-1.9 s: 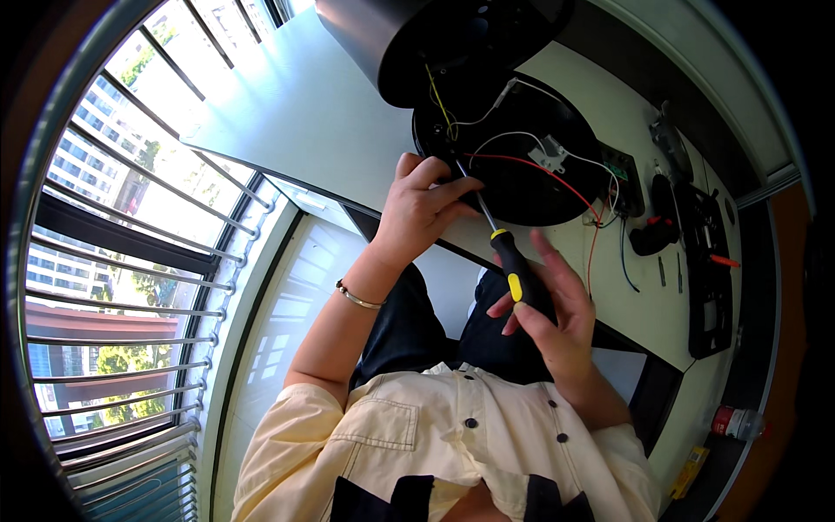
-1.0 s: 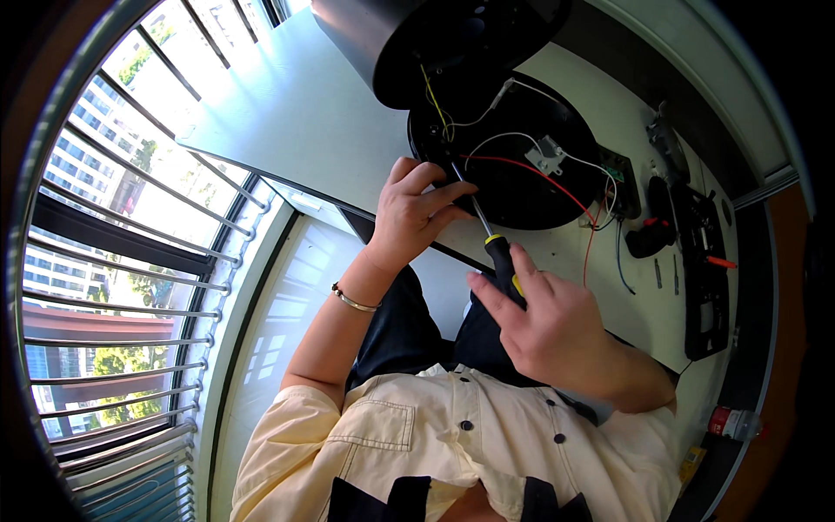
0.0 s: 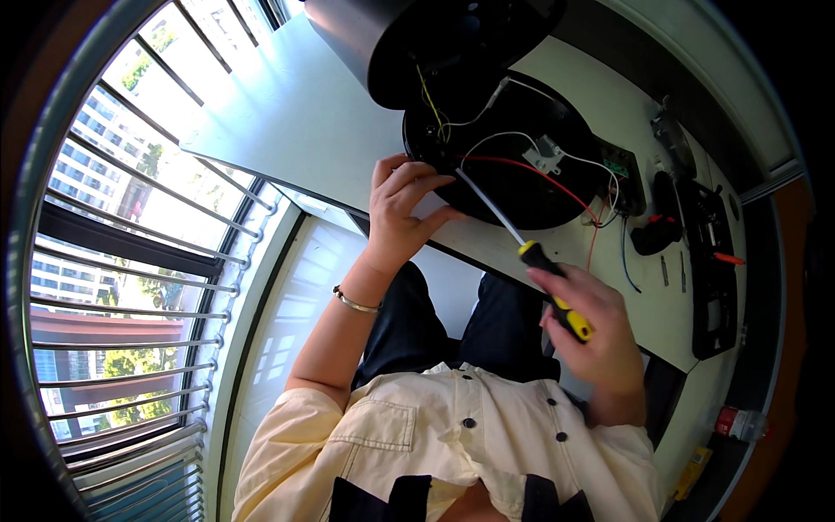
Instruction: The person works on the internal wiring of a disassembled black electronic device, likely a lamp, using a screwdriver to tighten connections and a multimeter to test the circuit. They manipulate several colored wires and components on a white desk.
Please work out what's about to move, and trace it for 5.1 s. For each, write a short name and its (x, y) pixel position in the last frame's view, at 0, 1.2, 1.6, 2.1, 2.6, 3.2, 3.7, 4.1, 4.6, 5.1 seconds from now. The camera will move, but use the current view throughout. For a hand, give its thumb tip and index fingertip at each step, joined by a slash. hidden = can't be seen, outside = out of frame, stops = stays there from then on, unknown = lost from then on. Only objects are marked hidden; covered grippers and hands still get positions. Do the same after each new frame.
black and yellow screwdriver: (530, 249) (616, 227) (609, 228) (605, 229) (605, 230) (605, 227) (627, 222) (609, 240) (518, 241) (510, 237)
left hand: (457, 216)/(450, 178) (421, 158)/(422, 149) (421, 160)/(422, 145) (422, 162)/(418, 137) (420, 162)/(416, 140) (423, 159)/(419, 141) (437, 204)/(420, 164) (446, 217)/(429, 185) (452, 213)/(434, 183) (455, 211)/(436, 183)
right hand: (557, 317)/(537, 271) (606, 291)/(619, 244) (602, 296)/(614, 247) (597, 298)/(609, 248) (598, 298)/(608, 249) (598, 295)/(608, 245) (612, 288)/(642, 233) (619, 316)/(623, 248) (547, 306)/(539, 243) (537, 303)/(532, 241)

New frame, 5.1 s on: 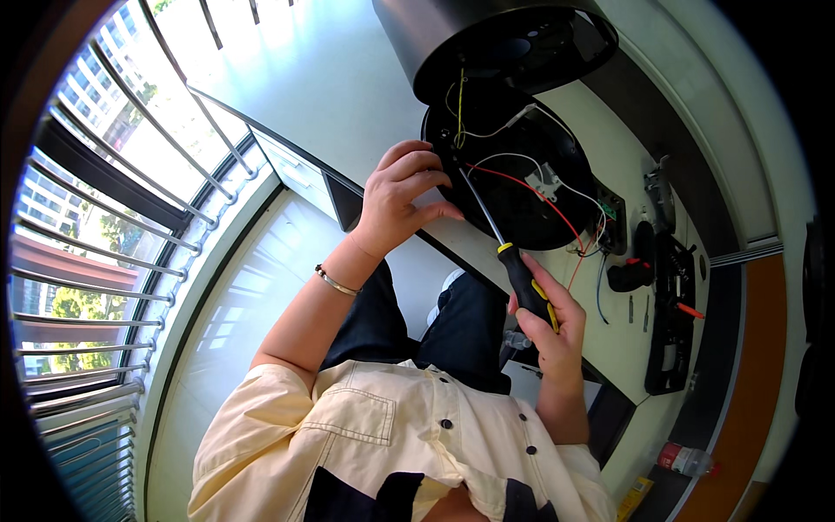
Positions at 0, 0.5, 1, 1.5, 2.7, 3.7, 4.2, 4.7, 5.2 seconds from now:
left hand: (456, 214)/(446, 183) (457, 217)/(447, 187) (466, 225)/(488, 205) (466, 224)/(484, 198) (467, 229)/(480, 208) (467, 228)/(478, 205) (470, 231)/(484, 211) stops
right hand: (521, 315)/(525, 258) (520, 312)/(505, 267) (501, 316)/(506, 242) (506, 321)/(502, 250) (496, 317)/(506, 248) (500, 316)/(491, 267) (510, 314)/(516, 251) (513, 326)/(525, 254) (511, 329)/(493, 269)

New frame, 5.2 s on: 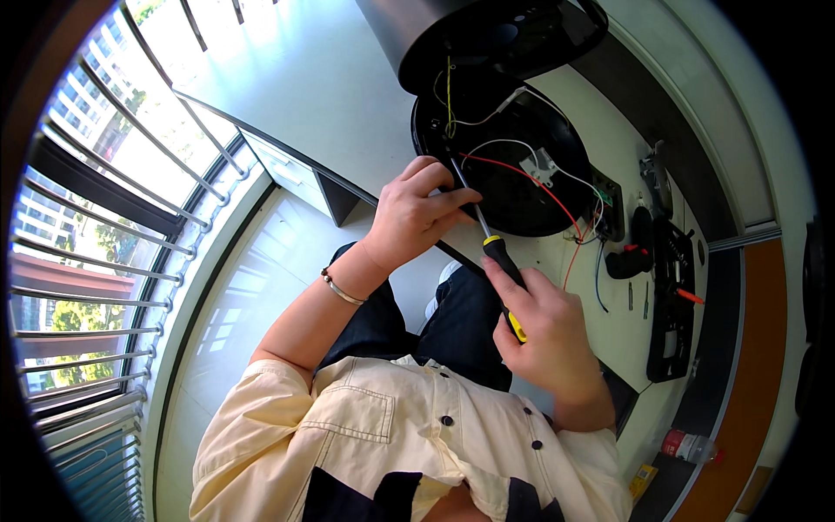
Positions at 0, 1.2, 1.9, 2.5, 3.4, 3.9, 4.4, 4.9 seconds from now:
right hand: (511, 320)/(490, 260) (508, 316)/(500, 240) (504, 312)/(527, 247) (502, 310)/(483, 269) (518, 315)/(496, 268) (515, 315)/(492, 265) (511, 308)/(495, 261) (500, 308)/(503, 244)

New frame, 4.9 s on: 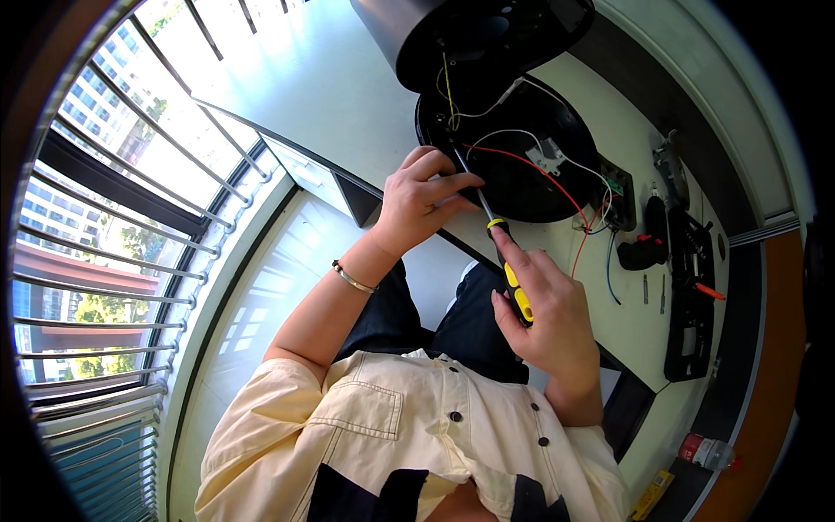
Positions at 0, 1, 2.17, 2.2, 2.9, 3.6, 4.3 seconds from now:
left hand: (466, 209)/(478, 181) (467, 207)/(477, 179) (471, 208)/(479, 181) (471, 208)/(478, 182) (471, 210)/(478, 181) (465, 210)/(474, 182) (450, 198)/(454, 176)
right hand: (502, 295)/(500, 228) (503, 297)/(498, 236) (524, 308)/(497, 244) (518, 310)/(498, 239) (511, 295)/(512, 243) (518, 296)/(499, 265) (484, 287)/(477, 249)

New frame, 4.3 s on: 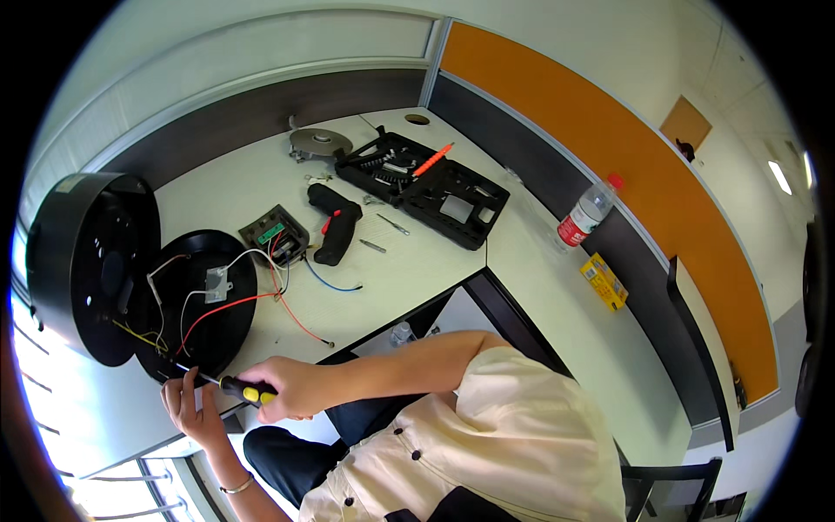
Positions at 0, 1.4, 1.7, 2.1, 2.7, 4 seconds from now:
black and yellow screwdriver: (224, 384) (269, 342) (299, 337) (388, 225) (361, 213) (361, 215)
left hand: (210, 386)/(194, 374) (217, 393)/(194, 376) (190, 397)/(172, 384) (186, 386)/(183, 374) (217, 380)/(217, 370) (215, 397)/(217, 387)
right hand: (265, 416)/(243, 399) (318, 350)/(292, 320) (349, 354)/(323, 322) (400, 261)/(398, 228) (372, 233)/(375, 212) (380, 234)/(381, 215)

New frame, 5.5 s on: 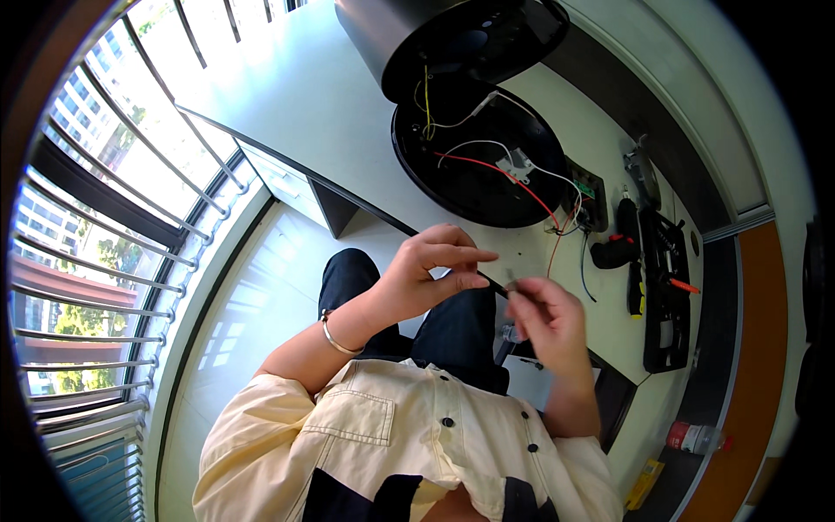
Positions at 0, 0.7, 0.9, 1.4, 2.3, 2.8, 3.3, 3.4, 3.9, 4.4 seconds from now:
short metal screwdriver bit: (493, 283) (469, 176) (444, 165) (441, 165) (439, 164) (438, 165) (437, 165) (444, 167) (433, 164) (437, 167)
left hand: (478, 284)/(491, 258) (418, 194)/(417, 164) (426, 197)/(422, 175) (426, 202)/(421, 183) stops
right hand: (515, 297)/(512, 287) (469, 187)/(473, 189) (445, 168)/(453, 176) (439, 170)/(447, 179) (440, 171)/(451, 171) (438, 173)/(446, 174) (442, 173)/(449, 172) (446, 175)/(457, 177) (436, 170)/(448, 175) (439, 176)/(450, 173)

